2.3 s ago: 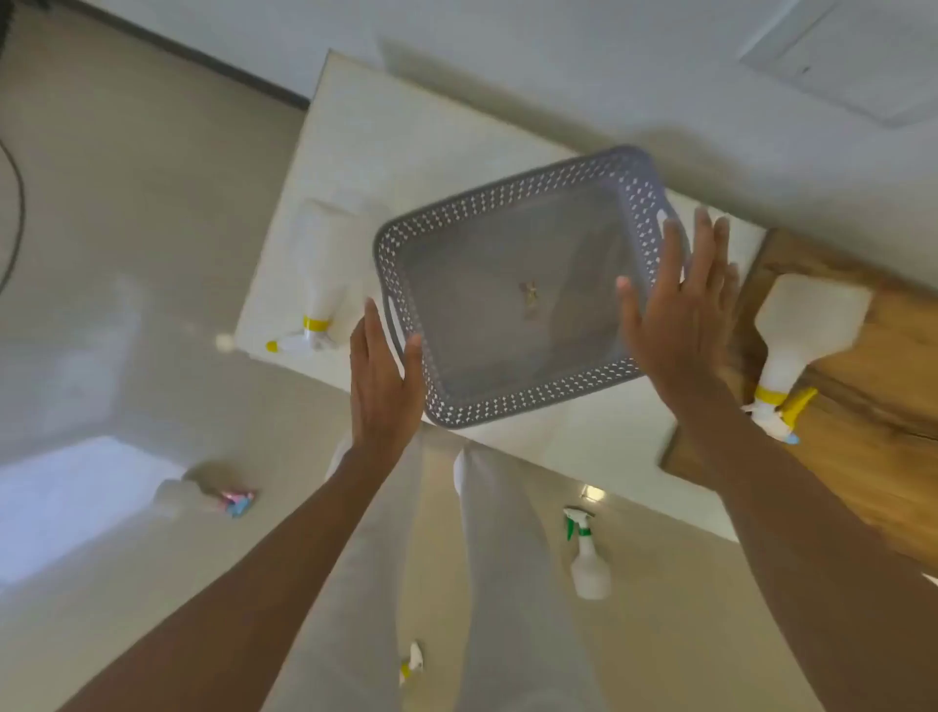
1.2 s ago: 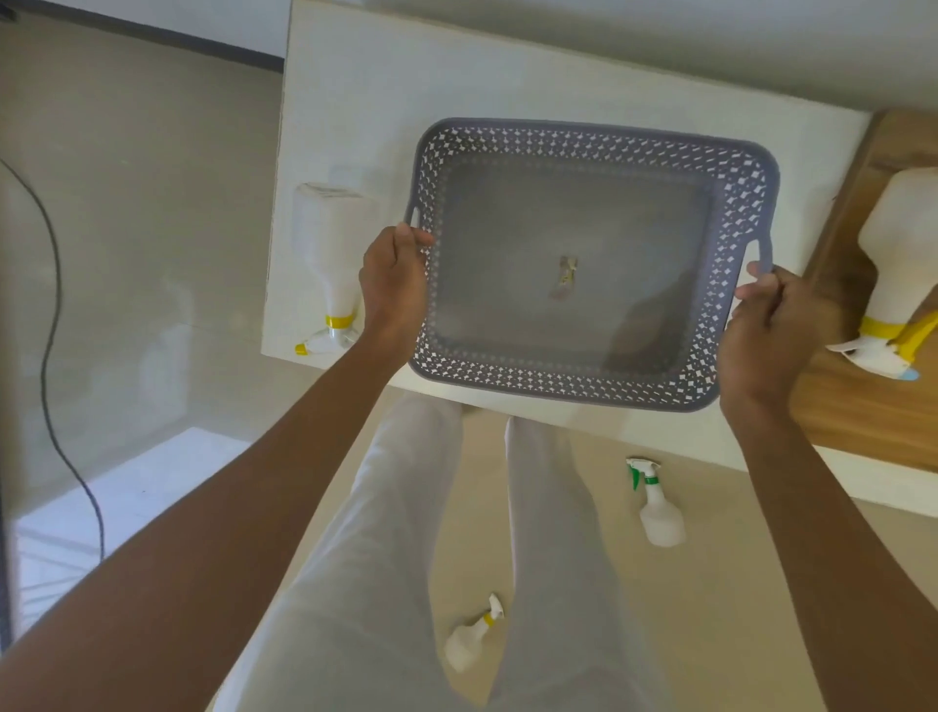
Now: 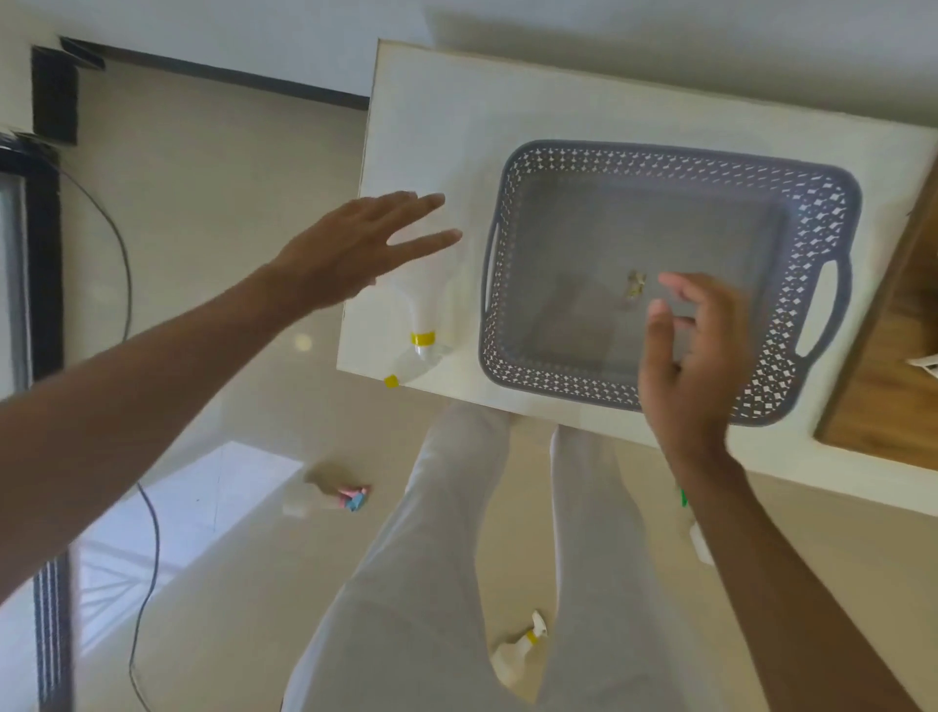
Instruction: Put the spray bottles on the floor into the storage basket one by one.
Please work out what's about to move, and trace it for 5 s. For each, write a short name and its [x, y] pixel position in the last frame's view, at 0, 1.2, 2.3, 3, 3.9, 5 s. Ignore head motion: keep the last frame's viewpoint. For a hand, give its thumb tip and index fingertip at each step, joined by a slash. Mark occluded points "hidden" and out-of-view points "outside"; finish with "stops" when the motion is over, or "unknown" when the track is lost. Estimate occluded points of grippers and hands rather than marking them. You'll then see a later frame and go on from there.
spray bottle with yellow nozzle: [425, 291] [617, 198] [620, 211] stops
spray bottle with blue nozzle and yellow trigger: [925, 364] [925, 364] [925, 364] outside [843, 261] [670, 228]
left hand: [362, 268]/[444, 218] [551, 231]/[526, 169] [522, 280]/[512, 206] outside [821, 324]/[757, 217] [659, 275]/[626, 204]
right hand: [666, 301]/[668, 279] [630, 197]/[668, 153] [646, 255]/[711, 229] outside [937, 256]/outside [685, 237]/[709, 210]

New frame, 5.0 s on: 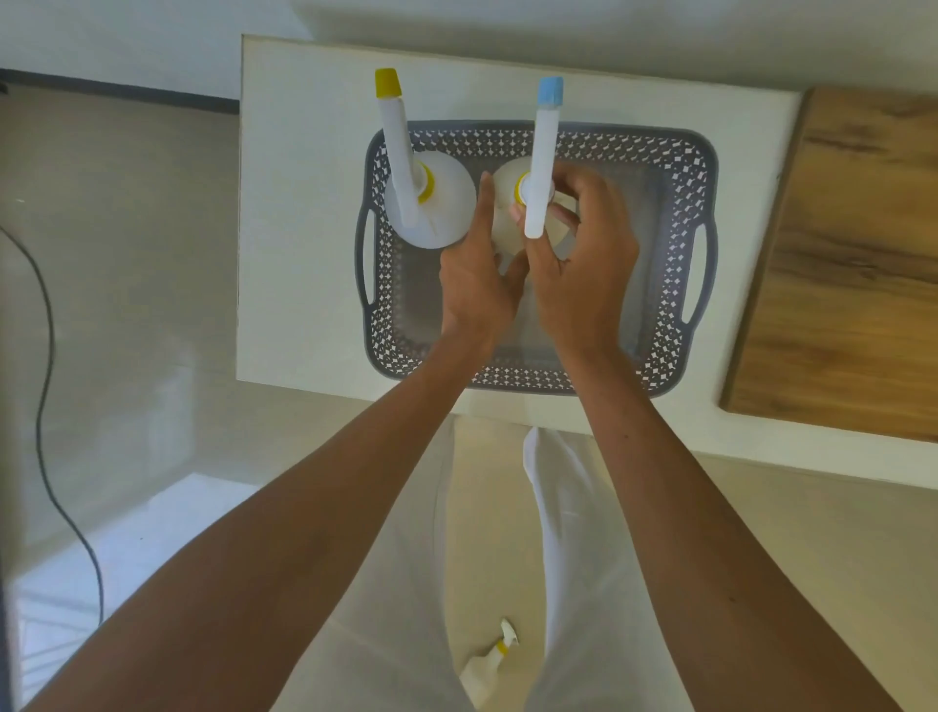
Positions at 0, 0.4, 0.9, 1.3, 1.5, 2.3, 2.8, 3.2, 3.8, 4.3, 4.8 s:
spray bottle with green trigger: [668, 517] [668, 517] [668, 517] [668, 517] [666, 510] [683, 540] [787, 606] [700, 318] [629, 212] [615, 219] [615, 219]
left hand: [527, 249]/[486, 180] [564, 352]/[527, 275] [701, 577]/[741, 550] [688, 596]/[709, 558] [679, 568]/[690, 530] [688, 594]/[663, 556] [804, 654]/[773, 565] [713, 367]/[650, 280] [628, 253]/[581, 192] [606, 300]/[561, 257] [309, 523]/[273, 504]
right hand: [529, 203]/[551, 174] [614, 288]/[659, 260] [701, 591]/[736, 583] [681, 574]/[701, 560] [680, 537]/[695, 523] [685, 535]/[713, 543] [817, 627]/[884, 629] [721, 346]/[788, 301] [629, 216]/[673, 183] [650, 271]/[702, 230] [416, 442]/[412, 408]

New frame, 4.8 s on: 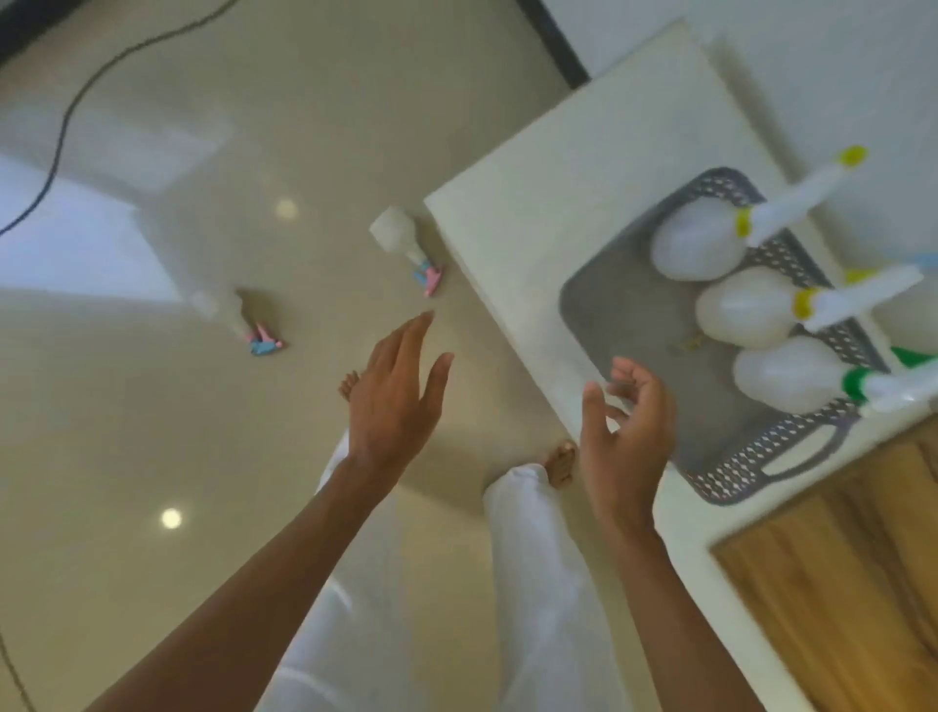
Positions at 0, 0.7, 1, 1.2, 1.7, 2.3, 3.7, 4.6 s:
spray bottle with pink head and blue collar: [403, 245] [403, 245] [403, 245] [403, 245] [393, 268] [315, 226] [640, 304] [632, 306]
left hand: [434, 351]/[416, 311] [325, 239]/[329, 197] [358, 223]/[370, 190] [392, 219]/[408, 192] [382, 271]/[407, 240] [292, 264]/[265, 204] [632, 324]/[612, 282] [312, 361]/[307, 314]
right hand: [584, 377]/[604, 353] [363, 294]/[386, 239] [375, 269]/[400, 225] [399, 262]/[424, 227] [400, 263]/[426, 243] [313, 211]/[354, 215] [646, 303]/[676, 300] [514, 342]/[553, 339]

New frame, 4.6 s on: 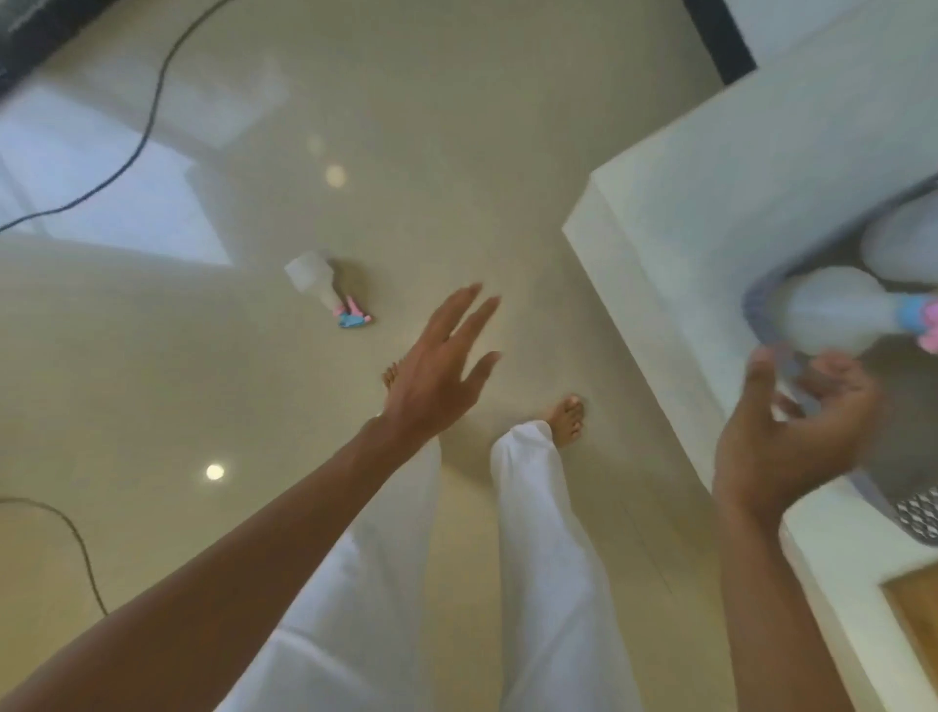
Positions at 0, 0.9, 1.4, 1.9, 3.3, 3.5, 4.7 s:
spray bottle with blue head and pink collar: [322, 285] [322, 285] [320, 281] [340, 294] outside outside [915, 399]
left hand: [478, 352]/[474, 300] [307, 325]/[322, 287] [300, 295]/[337, 258] [333, 330]/[333, 280] [904, 436]/outside [894, 437]/[929, 378] [505, 602]/[535, 622]
right hand: [751, 353]/[802, 353] [354, 334]/[360, 289] [358, 310]/[351, 279] [361, 293]/[387, 285] outside outside [435, 588]/[436, 618]

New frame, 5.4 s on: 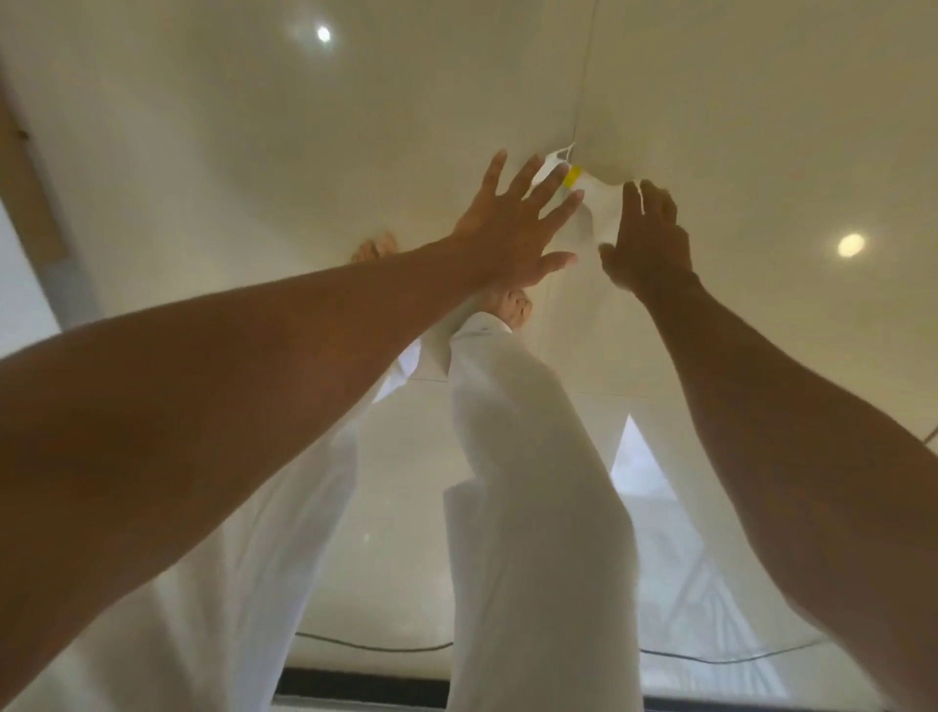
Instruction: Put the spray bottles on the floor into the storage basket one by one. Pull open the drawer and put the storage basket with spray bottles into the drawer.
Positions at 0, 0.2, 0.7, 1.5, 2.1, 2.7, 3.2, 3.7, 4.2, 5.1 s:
spray bottle with white head and yellow collar: [604, 203] [590, 191] [472, 207] hidden outside outside outside stops
left hand: [568, 254]/[571, 187] [543, 242]/[546, 189] [438, 266]/[425, 218] unknown
right hand: [608, 237]/[636, 179] [593, 208]/[608, 172] [441, 194]/[484, 146] unknown

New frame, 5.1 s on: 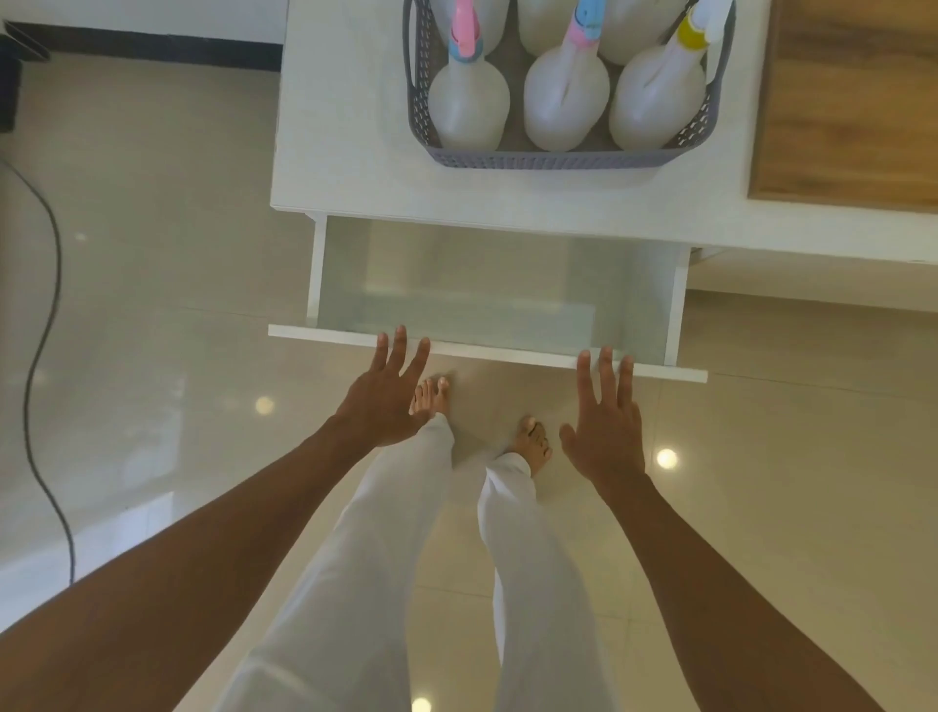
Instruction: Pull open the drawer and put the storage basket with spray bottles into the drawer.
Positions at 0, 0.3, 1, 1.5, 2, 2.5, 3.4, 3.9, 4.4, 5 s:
gray perforated storage basket: [564, 73] [564, 73] [564, 73] [564, 73] [564, 73] hidden hidden hidden [502, 353] [494, 358]
spray bottle with yellow nozzle: [476, 21] [476, 21] [476, 21] [476, 21] [476, 21] [476, 21] hidden hidden [403, 268] [422, 313]
spray bottle with blue nozzle and yellow trigger: [545, 23] [545, 23] [545, 23] [545, 23] [545, 23] [545, 23] hidden hidden [496, 278] [487, 319]
spray bottle with green trigger: [639, 25] [639, 25] [639, 25] [639, 25] [639, 25] [639, 25] hidden hidden [585, 295] [545, 331]
spray bottle with pink head and blue collar: [469, 91] [469, 91] [469, 91] [469, 91] [469, 91] [469, 91] hidden hidden [390, 393] [417, 397]
spray bottle with blue head and pink collar: [569, 85] [569, 85] [569, 85] [569, 85] [569, 85] [569, 85] hidden hidden [499, 393] [488, 396]
spray bottle with white head and yellow collar: [663, 85] [663, 85] [663, 85] [663, 85] [663, 85] [663, 85] hidden hidden [598, 404] [554, 404]
white drawer: [491, 294] [490, 322] [493, 365] stops
left hand: [435, 406]/[422, 336] [426, 445]/[420, 378] [439, 530]/[414, 469] [425, 435]/[413, 408] [360, 26]/[363, 35] unknown
right hand: [561, 418]/[590, 353] [567, 466]/[585, 395] [563, 561]/[573, 488] [589, 450]/[594, 436] [747, 38]/[753, 56] unknown

